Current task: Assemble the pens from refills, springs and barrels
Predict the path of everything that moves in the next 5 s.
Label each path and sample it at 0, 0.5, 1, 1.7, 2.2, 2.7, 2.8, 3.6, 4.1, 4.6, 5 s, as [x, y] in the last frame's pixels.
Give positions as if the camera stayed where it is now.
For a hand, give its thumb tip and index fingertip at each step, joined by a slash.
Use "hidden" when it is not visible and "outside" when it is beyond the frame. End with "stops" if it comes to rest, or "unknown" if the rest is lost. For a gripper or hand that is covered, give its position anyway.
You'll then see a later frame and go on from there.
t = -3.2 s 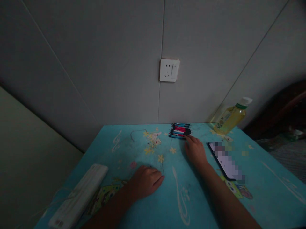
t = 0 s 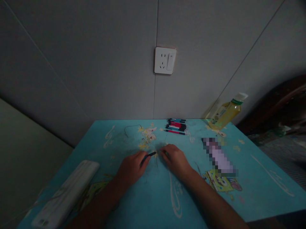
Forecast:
black pen grip: [153, 154] [152, 154] [154, 159] [154, 159] [156, 158] [153, 158] [153, 157] [169, 144] [168, 144] stops
white pen refill: hidden hidden hidden hidden hidden hidden hidden [151, 151] [153, 153] [155, 152] [145, 145]
left hand: [149, 158]/[149, 157] [149, 158]/[149, 157] [152, 162]/[154, 159] [152, 163]/[153, 158] [152, 163]/[152, 159] [151, 161]/[153, 156] [151, 161]/[153, 156] [147, 155]/[149, 154] [148, 157]/[151, 156] [147, 156]/[149, 157] [140, 152]/[143, 148]
right hand: [162, 153]/[160, 153] [161, 154]/[160, 151] [158, 157]/[158, 161] [157, 160]/[155, 158] [156, 161]/[154, 158] [157, 159]/[153, 156] [158, 157]/[154, 156] [170, 145]/[167, 143] [163, 151]/[160, 147] [165, 148]/[164, 148] [170, 145]/[168, 145]

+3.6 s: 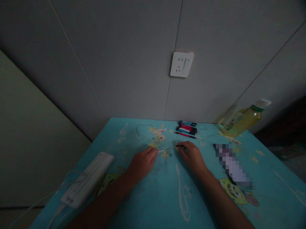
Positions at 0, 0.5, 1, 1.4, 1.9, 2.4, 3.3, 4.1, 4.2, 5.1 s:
blue pen barrel: hidden hidden hidden hidden hidden hidden [157, 152] [152, 151] [151, 151] hidden
white pen refill: [161, 151] [163, 153] [165, 152] [155, 145] [162, 145] [176, 147] [172, 154] [172, 157] [172, 157] [170, 161]
left hand: [157, 154]/[159, 153] [158, 156]/[160, 156] [157, 155]/[159, 156] [151, 151]/[153, 147] [155, 152]/[155, 156] [153, 155]/[158, 147] [156, 155]/[156, 155] [156, 152]/[154, 149] [156, 152]/[153, 151] [145, 146]/[143, 146]
right hand: [180, 148]/[177, 145] [173, 152]/[170, 149] [175, 150]/[174, 150] [180, 147]/[178, 147] [172, 154]/[169, 154] [183, 143]/[181, 143] [177, 147]/[175, 148] [176, 149]/[174, 149] [176, 149]/[173, 149] [173, 152]/[170, 154]

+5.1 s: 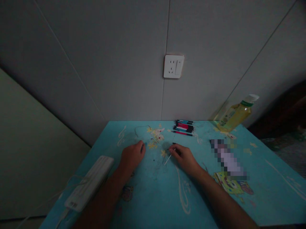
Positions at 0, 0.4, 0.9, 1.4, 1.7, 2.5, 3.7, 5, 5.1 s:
red pen barrel: [182, 133] [182, 133] [182, 133] [182, 133] [182, 133] [182, 133] [182, 133] [168, 140] [168, 141]
black pen grip: hidden hidden hidden hidden hidden hidden [190, 136] [177, 141] [176, 141]
white pen refill: [168, 159] [149, 160] [150, 160] [153, 150] [154, 145] stops
left hand: [145, 147]/[142, 147] [147, 152]/[145, 146] [154, 154]/[153, 150] [160, 162]/[159, 159] [157, 160]/[158, 160] [162, 158]/[168, 151] [157, 158]/[161, 155] [166, 163]/[169, 155] [166, 163]/[169, 154]
right hand: [171, 151]/[169, 153] [154, 151]/[153, 152] [168, 143]/[167, 145] [167, 146]/[163, 145] [172, 154]/[170, 150] [176, 148]/[175, 144] [194, 138]/[193, 134] [182, 143]/[181, 141] [181, 143]/[180, 142]

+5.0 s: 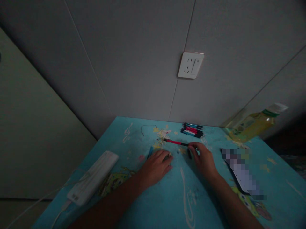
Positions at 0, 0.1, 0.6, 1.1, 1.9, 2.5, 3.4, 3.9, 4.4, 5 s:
red pen barrel: [175, 142] [175, 143] [171, 158] [170, 164] [169, 163] [167, 161] [167, 160] [166, 160] [167, 164] [167, 164]
black pen grip: [185, 144] [184, 145] [176, 158] [173, 163] [173, 162] [172, 160] [171, 159] [171, 158] [172, 163] [170, 163]
left hand: [172, 167]/[175, 158] [172, 167]/[176, 158] [168, 164]/[174, 157] [168, 167]/[175, 161] [167, 166]/[173, 160] [167, 164]/[172, 158] [166, 163]/[171, 157] [166, 163]/[170, 157] [169, 167]/[169, 164] [168, 167]/[167, 166]
right hand: [190, 147]/[189, 145] [190, 148]/[188, 146] [178, 157]/[180, 164] [178, 163]/[177, 164] [178, 164]/[177, 165] [178, 161]/[174, 160] [184, 153]/[181, 149] [183, 154]/[181, 142] [173, 166]/[171, 164] [173, 167]/[170, 164]

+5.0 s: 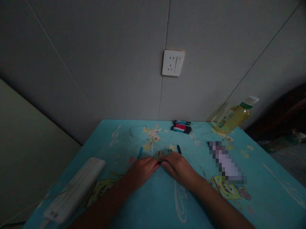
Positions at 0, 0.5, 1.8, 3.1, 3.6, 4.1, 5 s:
black pen grip: [160, 162] [162, 162] [164, 159] [187, 147] hidden hidden [183, 150]
white pen refill: hidden hidden [158, 160] [159, 156] [162, 158] [163, 150] [154, 151]
left hand: [159, 166]/[158, 165] [158, 166]/[158, 164] [156, 162]/[158, 161] [154, 160]/[156, 160] [156, 162]/[158, 162] [153, 158]/[155, 150] [155, 163]/[158, 160]
right hand: [163, 165]/[160, 163] [163, 165]/[161, 163] [165, 162]/[162, 159] [182, 145]/[181, 144] [169, 158]/[166, 157] [178, 150]/[173, 148] [184, 153]/[183, 149]

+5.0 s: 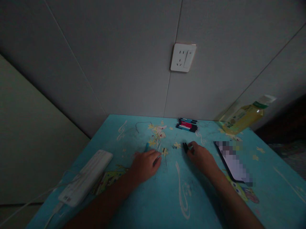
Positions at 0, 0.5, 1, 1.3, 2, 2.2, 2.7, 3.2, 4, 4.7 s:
black pen grip: [188, 148] [188, 139] [186, 141] [185, 147] [181, 149] [181, 149] [183, 150] [183, 151] [182, 147] [181, 149]
left hand: [160, 159]/[163, 156] [160, 160]/[161, 157] [160, 161]/[160, 159] stops
right hand: [189, 151]/[188, 147] [191, 143]/[190, 141] [189, 141]/[189, 140] [187, 144]/[184, 140] [183, 149]/[180, 143] [184, 149]/[180, 140] [187, 150]/[184, 146] [189, 152]/[188, 150] [182, 153]/[184, 151] [179, 154]/[177, 144]

